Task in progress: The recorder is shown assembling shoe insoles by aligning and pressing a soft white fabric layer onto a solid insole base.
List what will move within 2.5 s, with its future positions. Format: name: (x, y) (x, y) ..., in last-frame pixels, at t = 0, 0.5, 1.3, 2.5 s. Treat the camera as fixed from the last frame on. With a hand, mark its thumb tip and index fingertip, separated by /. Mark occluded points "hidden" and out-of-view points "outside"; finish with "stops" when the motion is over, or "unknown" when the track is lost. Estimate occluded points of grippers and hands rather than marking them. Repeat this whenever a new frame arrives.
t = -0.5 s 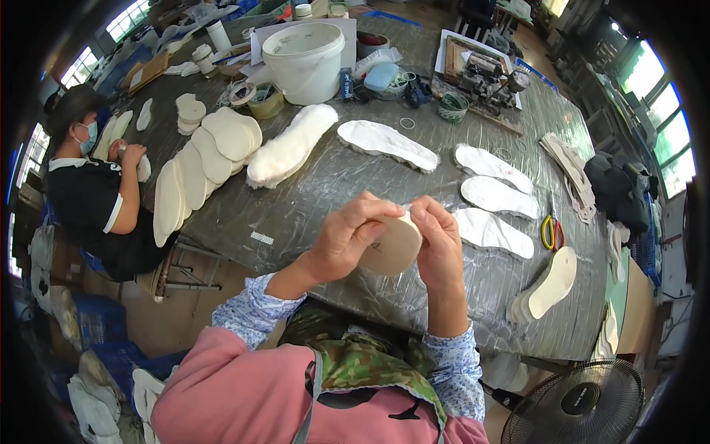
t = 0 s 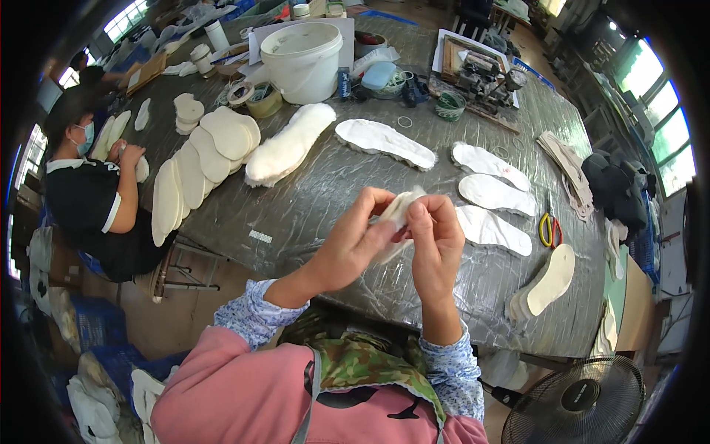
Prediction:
beige insole with white fleece layer: (395, 225) (362, 263) (339, 268) (393, 221)
scissors with yellow and red handles: (549, 225) (549, 225) (549, 225) (566, 193)
left hand: (387, 219)/(397, 207) (374, 214)/(381, 218) (353, 231)/(362, 219) (385, 207)/(386, 204)
right hand: (419, 206)/(411, 209) (386, 240)/(393, 211) (368, 225)/(376, 225) (558, 199)/(564, 204)

